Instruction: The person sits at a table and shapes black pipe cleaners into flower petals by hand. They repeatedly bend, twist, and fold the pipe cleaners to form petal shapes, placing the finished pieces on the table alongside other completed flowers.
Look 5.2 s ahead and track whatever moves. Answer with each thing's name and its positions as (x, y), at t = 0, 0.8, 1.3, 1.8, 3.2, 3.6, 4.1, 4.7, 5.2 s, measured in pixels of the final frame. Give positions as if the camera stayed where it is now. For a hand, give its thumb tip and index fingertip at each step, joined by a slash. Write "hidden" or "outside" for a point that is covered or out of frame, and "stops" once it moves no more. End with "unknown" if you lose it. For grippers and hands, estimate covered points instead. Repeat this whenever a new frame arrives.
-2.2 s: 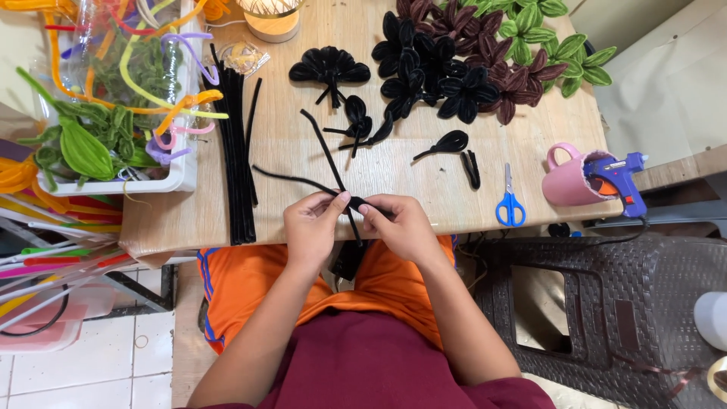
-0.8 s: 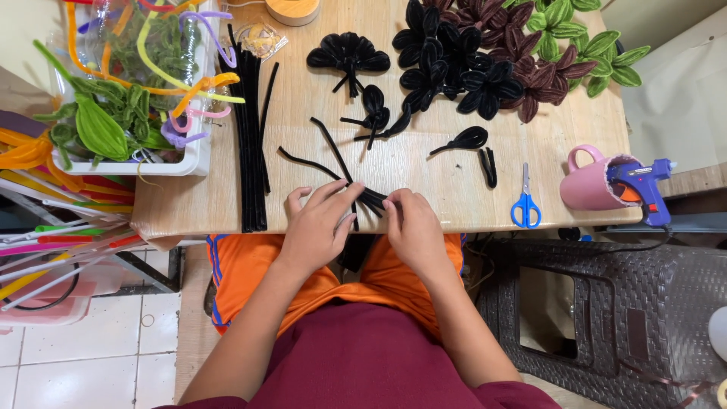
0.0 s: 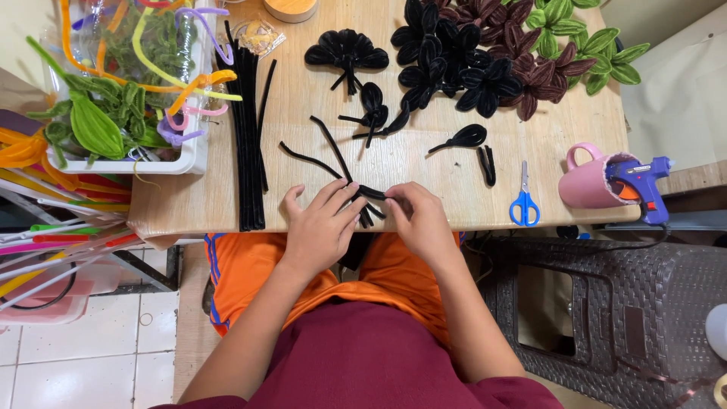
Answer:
left hand: (357, 213)/(365, 200) (352, 214)/(366, 185) (328, 200)/(342, 189) (344, 193)/(346, 199) (354, 202)/(350, 197) (367, 201)/(356, 199) (361, 202)/(353, 194) (343, 196)/(347, 180) (356, 201)/(359, 187)
right hand: (387, 202)/(385, 197) (365, 221)/(373, 176) (370, 206)/(368, 181) (372, 205)/(363, 191) (369, 204)/(362, 194) (374, 192)/(367, 168) (372, 162)/(354, 150) (371, 192)/(366, 174) (370, 192)/(367, 178)

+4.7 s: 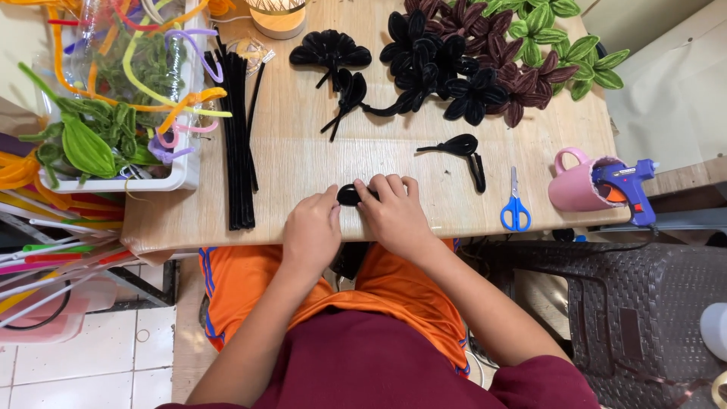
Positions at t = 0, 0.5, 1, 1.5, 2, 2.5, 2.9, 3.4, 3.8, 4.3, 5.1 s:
black pipe cleaner petal: (351, 195) (355, 196) (361, 198) (358, 198) (372, 201) (363, 197) (362, 197) (361, 197) (358, 197) (355, 213) (379, 221)
left hand: (334, 207)/(338, 192) (347, 212)/(350, 198) (376, 230)/(357, 190) (387, 236)/(359, 186) (382, 248)/(359, 187) (386, 252)/(375, 187) (379, 255)/(371, 187) (380, 252)/(374, 187) (375, 253)/(369, 186) (364, 216)/(366, 196) (370, 221)/(377, 241)
right hand: (362, 203)/(357, 185) (361, 203)/(358, 189) (372, 193)/(369, 191) (377, 192)/(376, 194) (380, 218)/(381, 217) (384, 215)/(385, 213) (383, 209)/(378, 190) (382, 209)/(379, 198) (379, 205)/(375, 202) (380, 215)/(377, 218) (394, 226)/(389, 215)

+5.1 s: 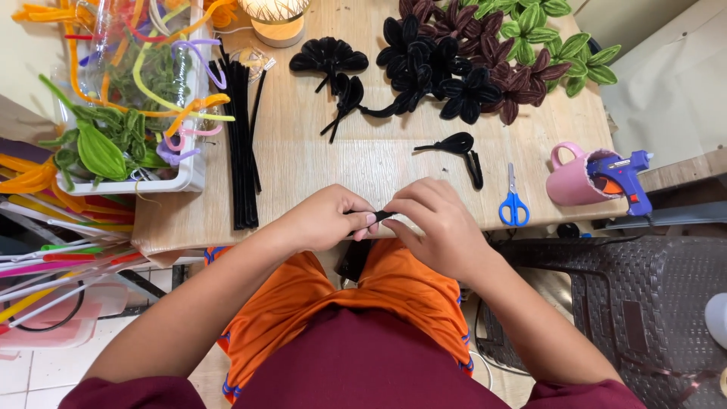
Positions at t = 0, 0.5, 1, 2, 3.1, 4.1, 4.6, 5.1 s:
black pipe cleaner petal: (377, 216) (381, 213) (384, 227) (398, 245) (415, 260) (429, 196) (436, 252) (416, 224)
left hand: (369, 217)/(375, 236) (377, 219)/(385, 233) (383, 231)/(387, 251) (395, 246)/(389, 265) (388, 255)/(404, 287) (411, 205)/(420, 195) (446, 245)/(455, 233) (432, 226)/(428, 241)
right hand: (391, 220)/(386, 209) (416, 210)/(402, 213) (402, 221)/(397, 227) (408, 219)/(421, 218) (445, 258)/(427, 253) (431, 201)/(424, 210) (458, 238)/(451, 233) (437, 222)/(430, 212)

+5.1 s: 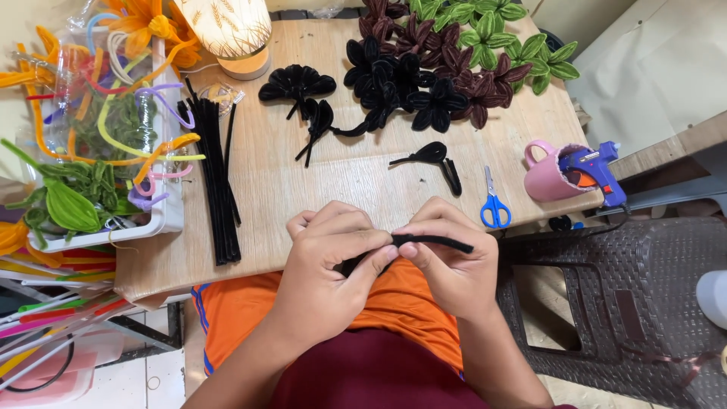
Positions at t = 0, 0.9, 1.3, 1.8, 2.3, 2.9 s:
black pipe cleaner petal: (381, 248) (392, 227) (361, 206) (414, 230) (389, 230) (390, 239)
left hand: (397, 247)/(394, 264) (405, 242)/(404, 216) (377, 221)/(396, 219) (404, 258)/(406, 278) (376, 237)/(378, 264) (376, 243)/(384, 272)
right hand: (400, 244)/(395, 233) (434, 233)/(428, 233) (461, 250)/(396, 233) (392, 244)/(385, 232) (388, 218)/(376, 205) (386, 233)/(370, 220)

